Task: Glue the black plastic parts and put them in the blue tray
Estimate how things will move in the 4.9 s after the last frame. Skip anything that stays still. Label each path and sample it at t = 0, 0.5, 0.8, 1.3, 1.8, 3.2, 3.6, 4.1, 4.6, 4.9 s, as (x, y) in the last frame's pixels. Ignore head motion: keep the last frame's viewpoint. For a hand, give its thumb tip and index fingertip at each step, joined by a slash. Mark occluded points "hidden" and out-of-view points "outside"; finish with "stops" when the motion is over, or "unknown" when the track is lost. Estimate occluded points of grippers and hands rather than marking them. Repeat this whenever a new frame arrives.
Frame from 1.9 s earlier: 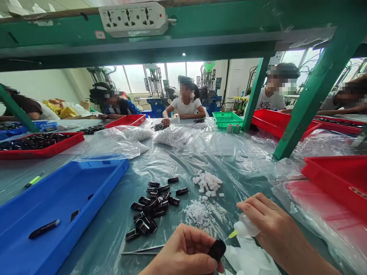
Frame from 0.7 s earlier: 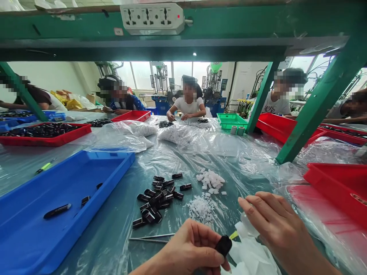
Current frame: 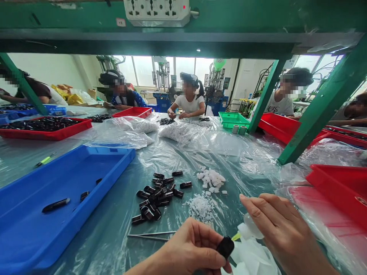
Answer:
left hand: (227, 264)/(234, 260) (228, 265)/(234, 259) (229, 266)/(234, 262) (231, 269)/(236, 265) (231, 274)/(238, 268) (229, 268)/(236, 263) (228, 265)/(235, 264) (228, 245)/(233, 253) (231, 271)/(226, 246) (232, 272)/(226, 247)
right hand: (260, 212)/(240, 198) (261, 212)/(239, 199) (263, 214)/(240, 200) (267, 212)/(241, 203) (262, 215)/(240, 204) (262, 213)/(242, 202) (266, 212)/(243, 202) (271, 215)/(244, 201) (270, 217)/(242, 204) (268, 218)/(242, 204)

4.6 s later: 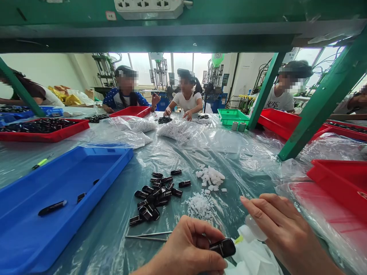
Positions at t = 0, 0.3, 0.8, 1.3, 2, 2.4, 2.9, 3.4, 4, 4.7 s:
glue bottle with yellow nozzle: (253, 228) (253, 229) (252, 227) (247, 209) (247, 203) (248, 209) stops
black plastic part: (224, 248) (224, 250) (222, 246) (214, 233) (209, 225) (202, 214) (207, 222) (208, 223) (208, 224) (215, 236)
left hand: (230, 271)/(226, 246) (231, 272)/(226, 246) (229, 267)/(223, 245) (221, 248)/(213, 230) (220, 239)/(205, 224) (212, 223)/(200, 216) (217, 231)/(206, 221) (218, 234)/(207, 224) (218, 235)/(207, 225) (221, 248)/(212, 236)
right hand: (270, 215)/(241, 203) (268, 216)/(241, 202) (269, 214)/(241, 202) (238, 211)/(232, 201) (231, 210)/(233, 201) (247, 202)/(263, 167) (239, 248)/(235, 262) (219, 243)/(217, 258) (217, 241)/(216, 254) (224, 229)/(220, 232)

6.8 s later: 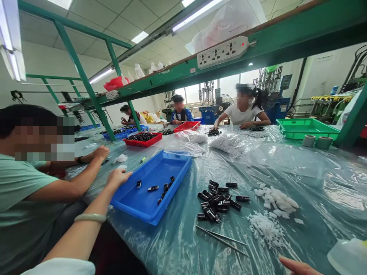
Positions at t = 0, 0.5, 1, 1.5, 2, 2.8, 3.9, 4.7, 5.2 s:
glue bottle with yellow nozzle: (350, 258) (350, 258) (350, 258) (350, 258) (344, 249) (345, 254) (335, 266) (334, 269) (335, 270)
black plastic part: hidden hidden (244, 232) (295, 270) (278, 240) (282, 255) (287, 263) stops
left hand: (134, 169)/(130, 168) (204, 218)/(210, 223) (243, 229)/(247, 221) outside/(293, 248) (293, 250)/(277, 239) (288, 274)/(284, 252) outside/(290, 266) (283, 274)/(292, 264) (282, 274)/(292, 266)

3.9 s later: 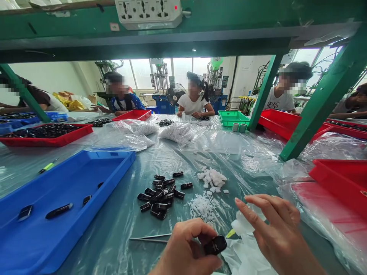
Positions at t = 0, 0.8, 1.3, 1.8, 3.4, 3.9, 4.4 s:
glue bottle with yellow nozzle: (245, 223) (244, 225) (245, 226) (243, 226) (241, 220) (238, 202) (242, 206)
black plastic part: (216, 245) (214, 245) (215, 245) (213, 245) hidden hidden (200, 217)
left hand: (216, 266)/(218, 247) (213, 258)/(219, 245) (212, 259)/(219, 247) (215, 258)/(220, 247) unknown
right hand: (258, 213)/(235, 203) (260, 215)/(236, 206) (261, 217)/(237, 208) (258, 217)/(235, 206) (260, 218)/(236, 203) (233, 208)/(232, 196) (235, 214)/(234, 192)

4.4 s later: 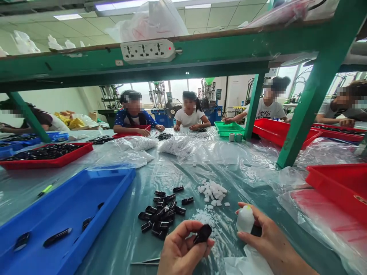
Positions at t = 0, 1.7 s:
left hand: (212, 237)/(202, 228) (214, 247)/(207, 234)

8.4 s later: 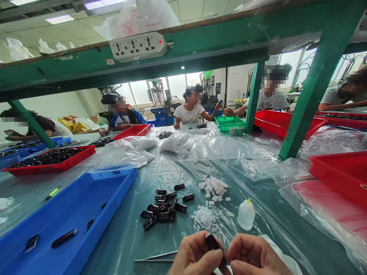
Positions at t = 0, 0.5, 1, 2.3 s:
black plastic part: (214, 246) (219, 250) (223, 255) (213, 236)

